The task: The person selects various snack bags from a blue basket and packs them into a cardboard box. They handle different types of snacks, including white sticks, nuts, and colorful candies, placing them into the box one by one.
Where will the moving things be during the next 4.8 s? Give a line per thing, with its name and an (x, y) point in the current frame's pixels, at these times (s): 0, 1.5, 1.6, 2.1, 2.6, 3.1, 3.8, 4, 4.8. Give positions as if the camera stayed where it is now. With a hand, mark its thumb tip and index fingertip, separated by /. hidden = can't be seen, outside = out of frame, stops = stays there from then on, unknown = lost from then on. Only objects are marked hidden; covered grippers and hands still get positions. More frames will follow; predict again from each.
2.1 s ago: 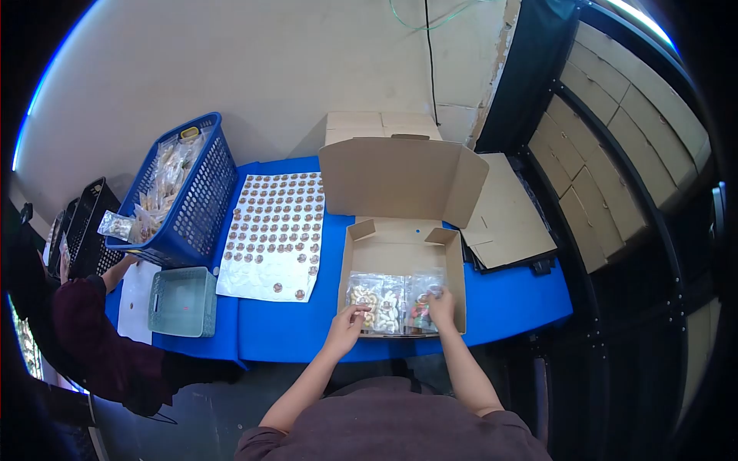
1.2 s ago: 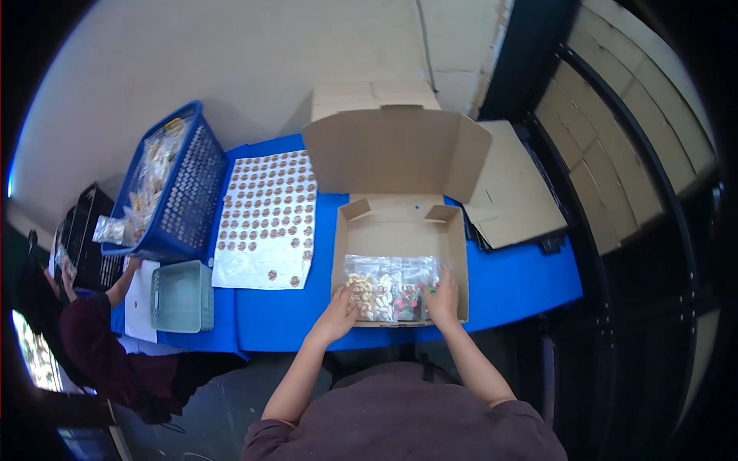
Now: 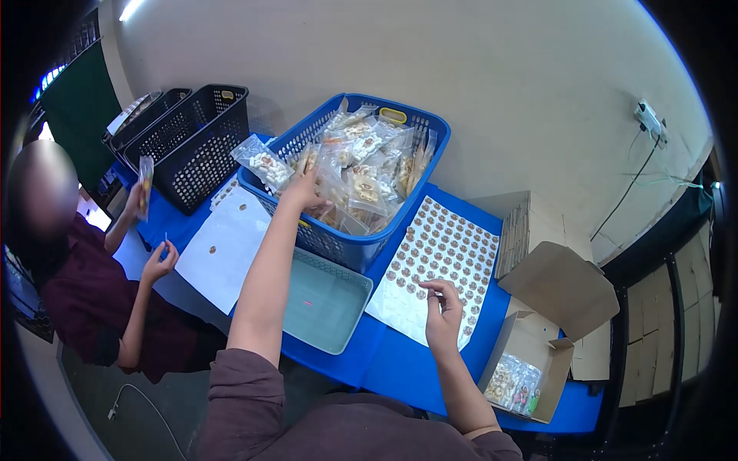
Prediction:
brown snack bag: hidden (563, 367) (582, 372) (595, 390) (586, 394) (603, 383) (597, 384) (602, 371) (593, 379)
left hand: (323, 205)/(317, 166) (515, 346)/(508, 348) (537, 353)/(528, 355) (557, 391)/(555, 377) (551, 373)/(551, 366) (562, 388)/(556, 355) (550, 374)/(558, 360) (551, 378)/(552, 357) (552, 375)/(554, 367)
right hand: (430, 294)/(422, 288) (526, 346)/(516, 337) (547, 354)/(539, 346) (578, 368)/(572, 368) (565, 373)/(552, 372) (564, 379)/(560, 360) (568, 366)/(560, 362) (575, 364)/(568, 357) (556, 372)/(555, 367)

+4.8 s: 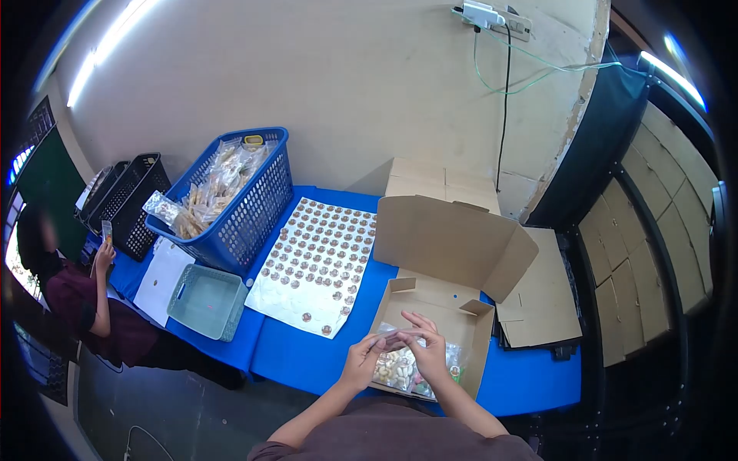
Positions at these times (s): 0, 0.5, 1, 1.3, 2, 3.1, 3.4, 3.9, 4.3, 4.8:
brown snack bag: (393, 341) (394, 349) (399, 346) (421, 336) (462, 365) (442, 369) stops
left hand: (384, 341)/(394, 333) (393, 350)/(394, 341) (395, 347)/(395, 337) (409, 367)/(403, 332) (392, 379)/(393, 357) (301, 330)/(302, 315) (257, 311)/(257, 298) (201, 248)/(204, 236) (174, 187)/(175, 180) (198, 226)/(206, 216)
right hand: (399, 339)/(397, 332) (413, 328)/(401, 325) (405, 333)/(399, 336) (436, 318)/(429, 321) (475, 350)/(473, 354) (431, 372)/(447, 347) (417, 376)/(436, 350) (289, 311)/(305, 282) (253, 303)/(265, 277) (267, 291)/(280, 273)

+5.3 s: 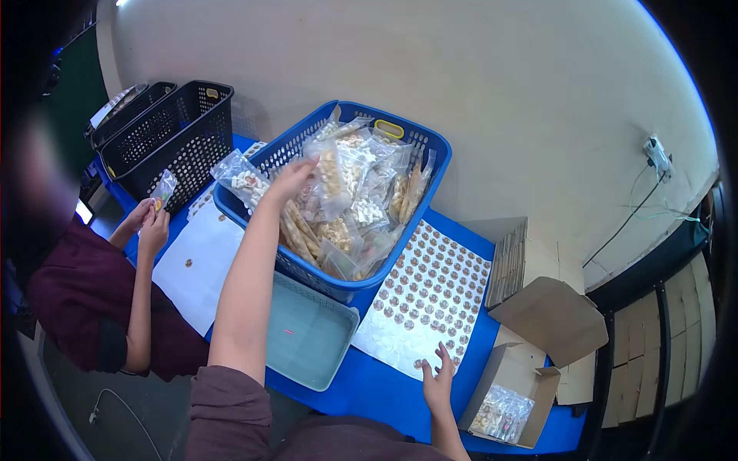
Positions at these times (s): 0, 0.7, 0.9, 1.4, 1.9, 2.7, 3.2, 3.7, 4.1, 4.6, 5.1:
white stick snack bag: hidden hidden hidden hidden hidden hidden hidden (390, 157) (385, 153) (379, 145) (471, 220)
pale nut bag: hidden (336, 189) (342, 190) (324, 202) (358, 159) (351, 234) (343, 242) stops
left hand: (317, 158)/(317, 167) (305, 202)/(303, 177) (310, 202)/(323, 180) (305, 232)/(317, 220) (334, 175)/(335, 157) (327, 222)/(322, 196) (324, 224)/(318, 221) (323, 216)/(317, 217) (326, 219)/(319, 220) (320, 204)/(319, 199) (315, 190)/(319, 186)
right hand: (425, 364)/(442, 345) (435, 371)/(452, 354) (444, 376)/(460, 359) (456, 385)/(470, 370) (455, 407)/(465, 395) (464, 407)/(468, 393) (461, 374)/(464, 360) (371, 155)/(373, 151) (368, 153)/(374, 157) (397, 143)/(401, 139) (485, 220)/(477, 210)

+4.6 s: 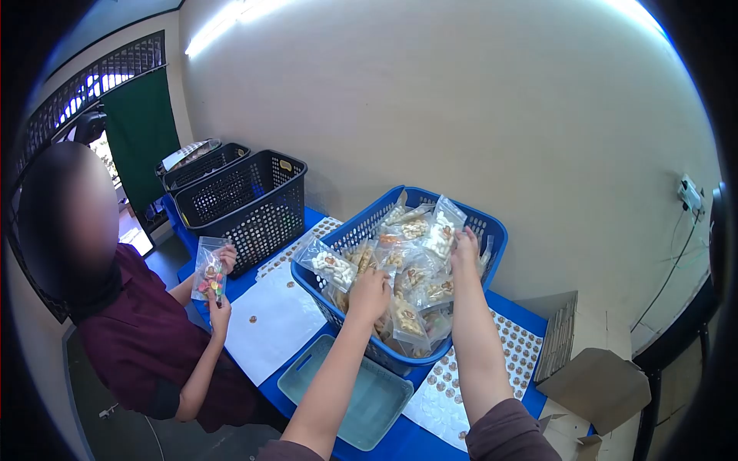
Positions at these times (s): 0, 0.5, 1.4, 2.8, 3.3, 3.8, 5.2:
white stick snack bag: (442, 232) (523, 300) (536, 459) outside outside outside outside
left hand: (389, 286)/(388, 281) (387, 275)/(390, 272) (533, 459)/(529, 454) outside outside/(571, 453) outside outside
right hand: (458, 230)/(461, 225) (535, 299)/(528, 291) (545, 458)/(545, 449) outside outside/(592, 460) outside outside/(586, 460)

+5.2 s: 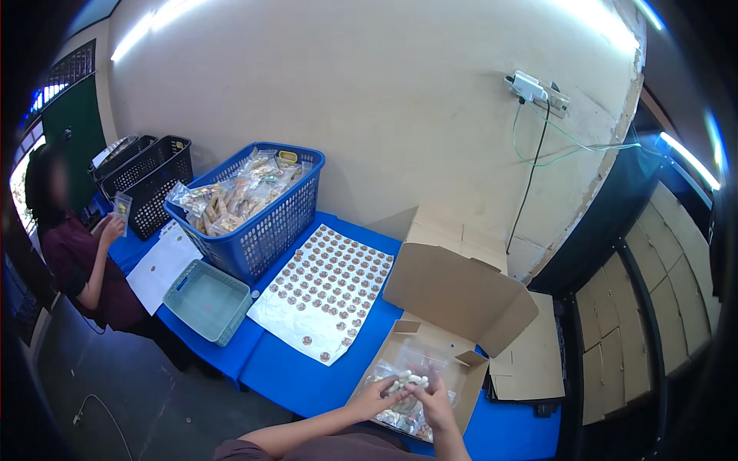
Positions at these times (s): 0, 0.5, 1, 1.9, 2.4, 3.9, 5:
white stick snack bag: (415, 375) (396, 390) (459, 363) (386, 377) (398, 380) (407, 359) (407, 359)
left hand: (406, 393)/(406, 376) (403, 393)/(402, 378) (374, 368)/(374, 349) (383, 372)/(389, 373) (392, 392)/(392, 355) (303, 344)/(288, 320) (203, 288)/(164, 275)
right hand: (422, 379)/(421, 362) (415, 391)/(414, 390) (472, 370)/(474, 357) (401, 378)/(397, 369) (415, 373)/(408, 362) (456, 363)/(486, 360) (305, 303)/(330, 282)

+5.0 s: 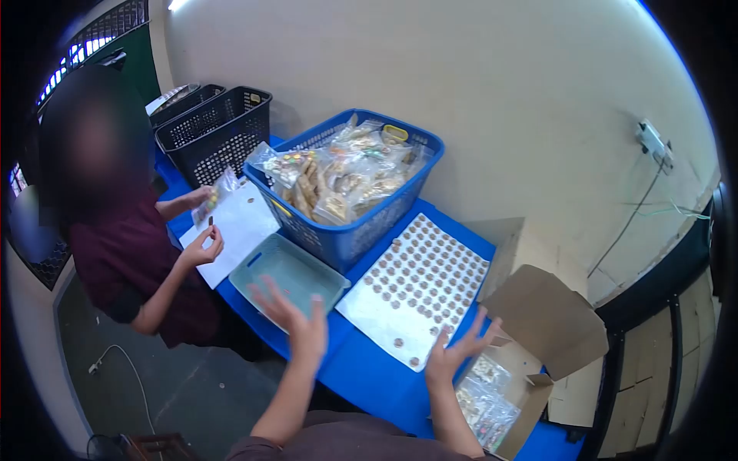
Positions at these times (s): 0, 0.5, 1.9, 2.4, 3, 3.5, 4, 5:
dark multicolored candy bag: hidden hidden hidden (388, 147) (360, 137) (360, 137) hidden hidden
left hand: (318, 299)/(264, 279) (293, 258)/(258, 223) (296, 172)/(293, 177) (295, 172)/(293, 176) (296, 171)/(295, 174) (295, 170)/(295, 174) (294, 170)/(293, 174) (312, 171)/(323, 172)
right hand: (447, 329)/(484, 313) (311, 274)/(331, 249) (358, 219)/(372, 216) (396, 158)/(404, 155) (382, 168)/(386, 156) (377, 211)/(372, 214) (363, 198)/(377, 196) (362, 152)/(364, 159)

